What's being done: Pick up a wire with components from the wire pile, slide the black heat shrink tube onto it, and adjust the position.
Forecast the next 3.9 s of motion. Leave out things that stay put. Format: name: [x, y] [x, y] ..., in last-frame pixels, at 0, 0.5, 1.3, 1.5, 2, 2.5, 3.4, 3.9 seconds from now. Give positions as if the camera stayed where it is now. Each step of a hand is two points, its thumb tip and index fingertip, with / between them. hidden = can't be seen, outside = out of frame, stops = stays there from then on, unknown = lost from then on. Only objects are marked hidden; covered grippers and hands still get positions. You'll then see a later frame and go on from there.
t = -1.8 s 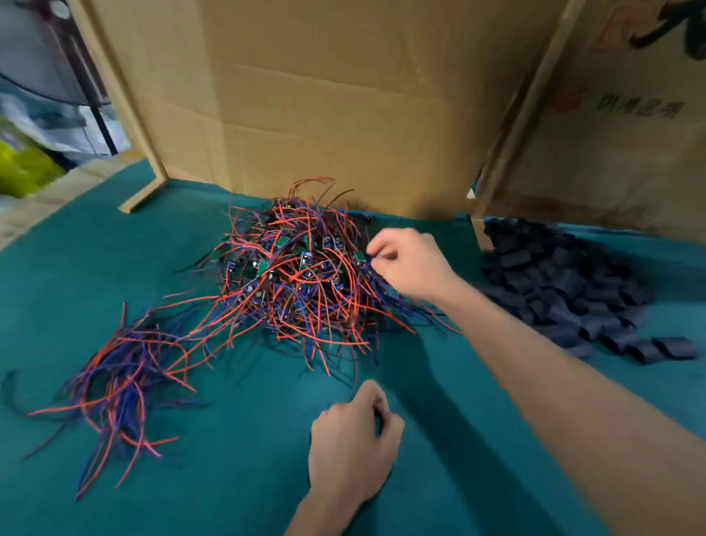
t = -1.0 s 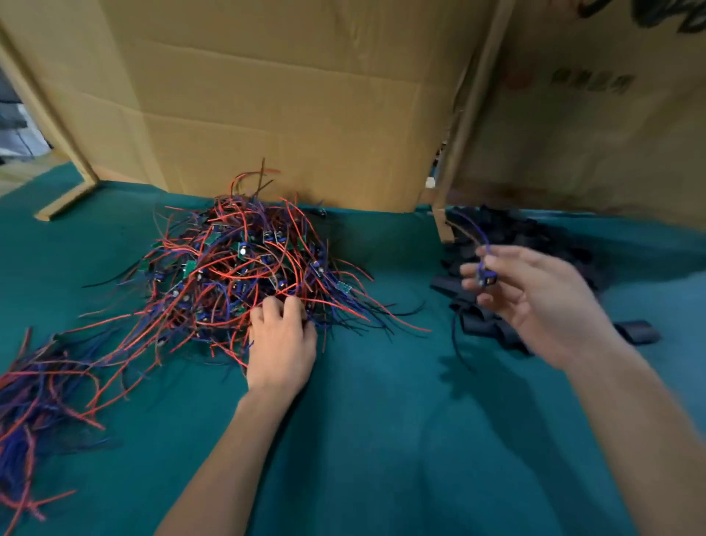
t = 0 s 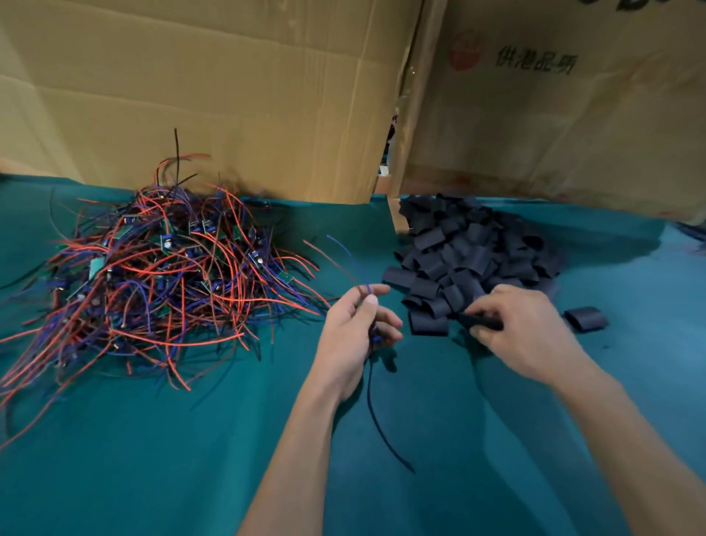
small circuit board with wires: [375, 340] [363, 350] [371, 334] [377, 329] [400, 321] [394, 316] [423, 319] [383, 315]
black heat shrink tube: [481, 322] [411, 275] [388, 294] [403, 293] [450, 257] [395, 297] [423, 317] [382, 310]
left hand: [368, 297]/[384, 295] [377, 293]/[393, 288] [380, 292]/[394, 308] [387, 290]/[388, 317] [410, 307]/[411, 318] [399, 321]/[395, 278] [433, 319]/[438, 322] [387, 292]/[400, 300]
right hand: [473, 330]/[465, 316] [386, 265]/[387, 260] [377, 302]/[385, 286] [395, 295]/[403, 273] [449, 254]/[464, 242] [391, 301]/[397, 281] [458, 249]/[456, 253] [414, 310]/[457, 257]

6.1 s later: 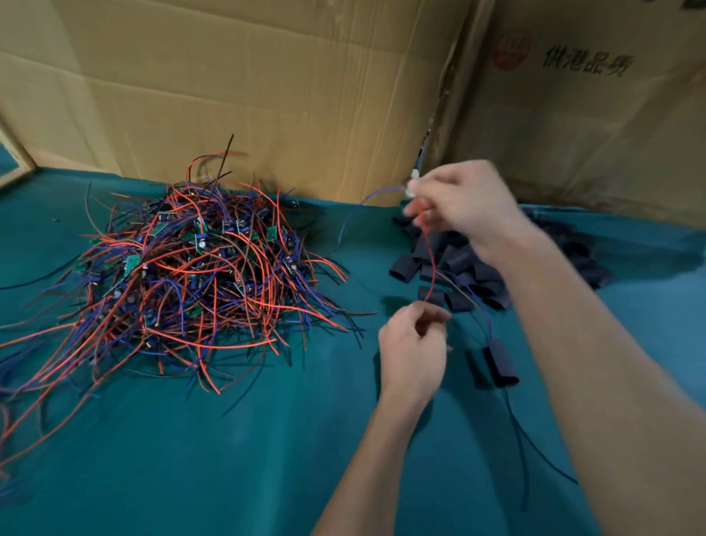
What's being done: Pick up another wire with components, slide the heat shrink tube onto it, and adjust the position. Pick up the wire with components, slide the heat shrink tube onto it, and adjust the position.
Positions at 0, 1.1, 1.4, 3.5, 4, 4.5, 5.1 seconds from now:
small circuit board with wires: [420, 204] [418, 334] [424, 344] [543, 343] [533, 366] stops
black heat shrink tube: hidden hidden [465, 237] [543, 338] [531, 362] stops
small circuit board with wires: hidden hidden hidden hidden [299, 262] [416, 206] [413, 337]
left hand: [431, 331]/[452, 323] [420, 305]/[429, 304] [428, 308]/[438, 311] [450, 323]/[452, 327] unknown
right hand: [408, 186]/[406, 202] [420, 318]/[430, 301] [449, 226]/[464, 230] [520, 314]/[532, 333] [297, 270]/[300, 257] [391, 191]/[396, 198] [453, 313]/[458, 293]

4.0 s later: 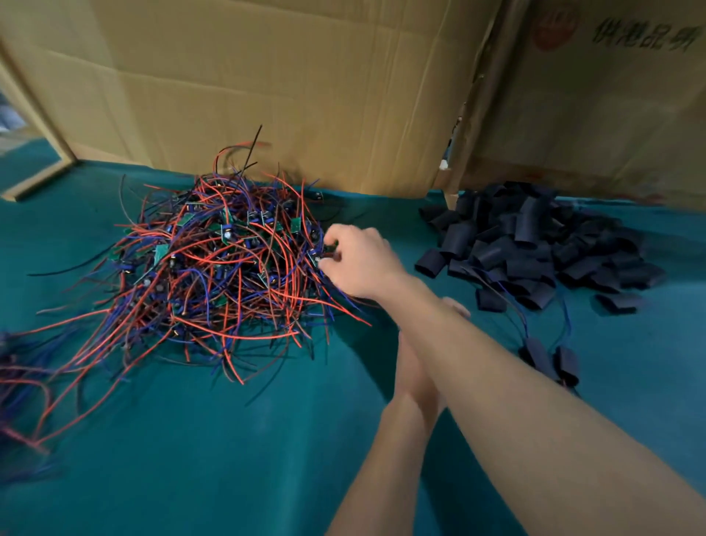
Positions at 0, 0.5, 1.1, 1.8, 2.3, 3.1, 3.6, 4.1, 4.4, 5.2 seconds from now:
small circuit board with wires: [323, 254] [447, 197] [440, 335] [441, 330] [443, 334] [444, 336] [445, 337] [446, 339] [448, 341] [445, 332]
black heat shrink tube: hidden hidden [495, 298] [491, 321] [560, 262] [505, 293] [549, 233] [522, 257] [461, 297] [449, 313]
right hand: [321, 263]/[324, 249] [420, 181]/[425, 188] [482, 311]/[488, 290] [477, 342]/[472, 313] [566, 246]/[585, 245] [477, 297]/[495, 278] [549, 221]/[569, 231] [520, 242]/[554, 237] [451, 298]/[490, 280] [455, 276]/[457, 292]

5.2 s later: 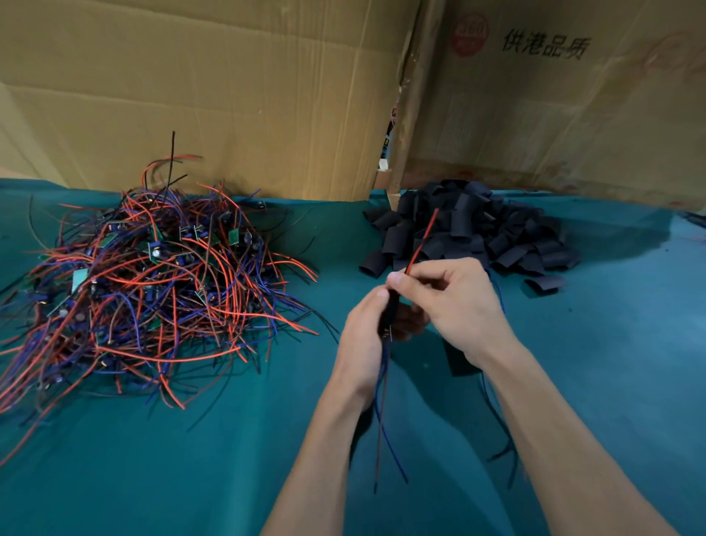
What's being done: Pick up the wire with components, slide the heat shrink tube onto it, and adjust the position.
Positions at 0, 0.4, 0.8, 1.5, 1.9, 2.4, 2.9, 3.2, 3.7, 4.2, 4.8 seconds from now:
small circuit board with wires: [387, 329] [398, 331] [395, 328] [391, 334] [379, 320] [371, 318] [398, 323] [408, 321] [400, 321] [404, 319] [401, 315]
black heat shrink tube: [389, 311] [402, 309] [397, 313] [393, 321] [376, 312] [360, 308] [388, 315] [394, 315] [387, 308] [394, 309] [392, 303]
left hand: [391, 290]/[418, 295] [422, 303]/[433, 301] [432, 310]/[438, 291] [407, 299]/[431, 312] [385, 288]/[379, 305] [363, 283]/[372, 299] [396, 292]/[393, 306] [395, 285]/[402, 306] [366, 272]/[404, 304] [382, 279]/[398, 300] [417, 295]/[419, 310]
right hand: [391, 274]/[395, 289] [397, 270]/[401, 276] [393, 270]/[398, 280] [389, 268]/[393, 279] [371, 324]/[386, 316] [386, 319]/[389, 322] [409, 319]/[408, 317] [423, 320]/[426, 316] [411, 324]/[412, 317] [417, 318]/[420, 313] [416, 309]/[423, 306]

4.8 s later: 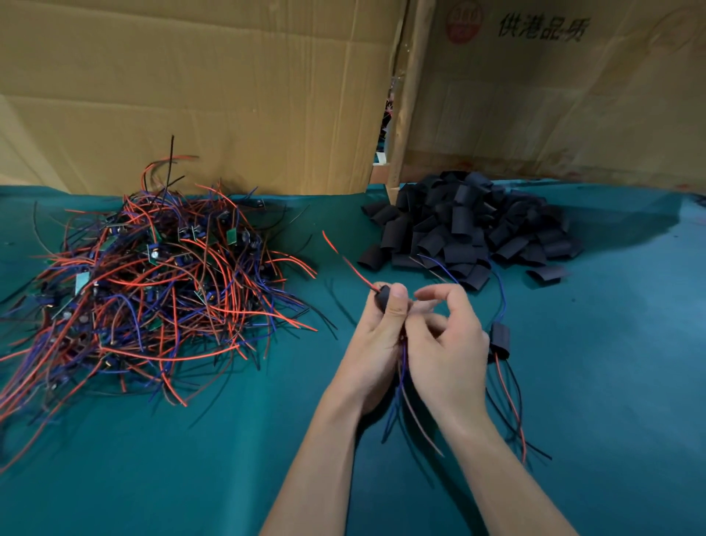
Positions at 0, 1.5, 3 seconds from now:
small circuit board with wires: [397, 309] [471, 374] [471, 374]
black heat shrink tube: [387, 298] [470, 372] [470, 372]
small circuit board with wires: hidden [306, 269] [371, 297]
left hand: [410, 290]/[414, 304] [366, 295]/[374, 285] [385, 301]/[373, 279]
right hand: [412, 303]/[418, 301] [354, 239]/[359, 247] [372, 232]/[369, 233]

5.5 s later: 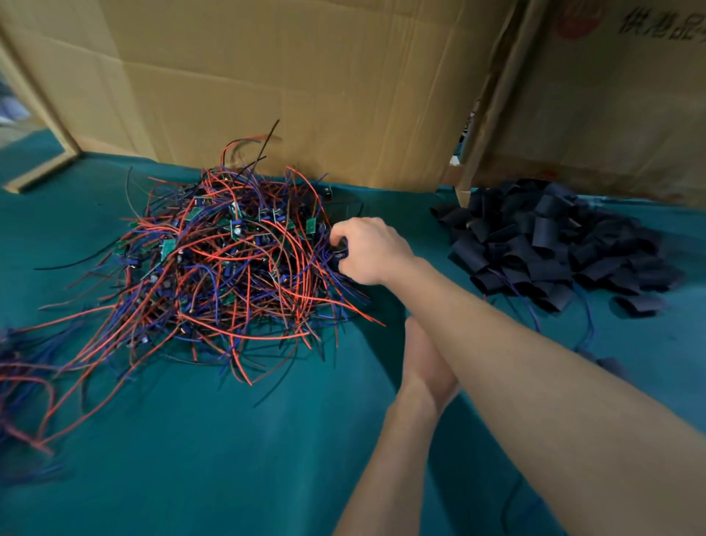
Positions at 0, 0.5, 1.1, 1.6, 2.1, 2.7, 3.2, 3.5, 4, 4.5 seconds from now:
small circuit board with wires: [340, 250] [369, 215] [477, 134] [441, 330] [462, 338] [466, 343] [470, 346] [476, 354] [477, 353] [470, 349]
black heat shrink tube: hidden hidden hidden hidden [486, 276] [517, 216] [517, 222] [516, 227] [526, 228] [472, 312]
right hand: [347, 258]/[330, 243] [357, 221]/[361, 214] [478, 101]/[482, 126] [495, 277]/[496, 291] [486, 288]/[474, 268] [518, 213]/[538, 214] [522, 216]/[542, 216] [519, 217]/[540, 215] [527, 220]/[551, 217] [467, 314]/[468, 296]

